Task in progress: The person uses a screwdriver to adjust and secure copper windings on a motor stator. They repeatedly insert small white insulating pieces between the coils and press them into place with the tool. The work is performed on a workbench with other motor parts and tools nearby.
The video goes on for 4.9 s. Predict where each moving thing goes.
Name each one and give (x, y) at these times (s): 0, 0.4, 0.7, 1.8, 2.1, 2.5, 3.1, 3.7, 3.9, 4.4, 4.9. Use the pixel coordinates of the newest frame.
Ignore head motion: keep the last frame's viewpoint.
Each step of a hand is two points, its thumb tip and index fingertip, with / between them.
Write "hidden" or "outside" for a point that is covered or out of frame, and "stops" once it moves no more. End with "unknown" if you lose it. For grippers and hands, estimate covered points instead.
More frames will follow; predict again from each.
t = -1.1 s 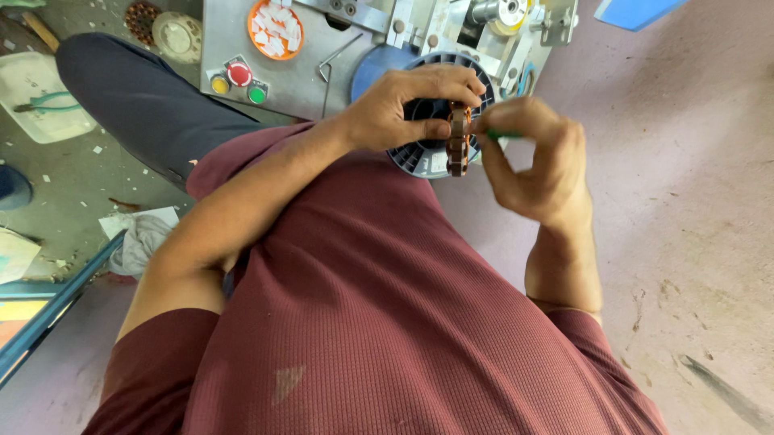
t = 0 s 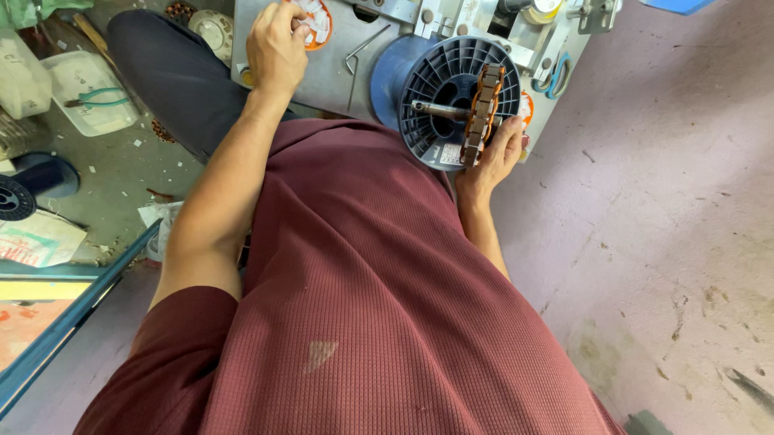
motor stator with copper windings and shaft: (483, 115) (483, 115) (483, 115) (483, 115) (495, 114) (483, 127) (477, 121) (482, 132) (479, 136) (483, 121) (497, 122)
green-handled screwdriver: hidden hidden hidden (521, 178) (535, 176) (520, 180) (505, 168) (543, 132) (541, 128) (608, 129) (524, 208)
small white insulating piece: hidden hidden hidden hidden (506, 128) (499, 132) (489, 128) hidden hidden hidden hidden
left hand: (308, 30)/(303, 21) (316, 42)/(307, 34) (316, 31)/(309, 28) (480, 155)/(494, 148) (480, 129)/(503, 85) (481, 142)/(505, 114) (479, 129)/(507, 99) (474, 151)/(508, 104) (474, 156)/(506, 105) (473, 175)/(514, 95) (475, 157)/(526, 106)
right hand: (519, 124)/(496, 127) (523, 131)/(502, 124) (538, 125)/(526, 119) (494, 154)/(506, 152) (516, 133)/(523, 130) (503, 138)/(514, 130) (493, 135)/(498, 131) (499, 136)/(512, 127) (492, 137)/(510, 128) (630, 127)/(658, 114) (507, 180)/(569, 234)

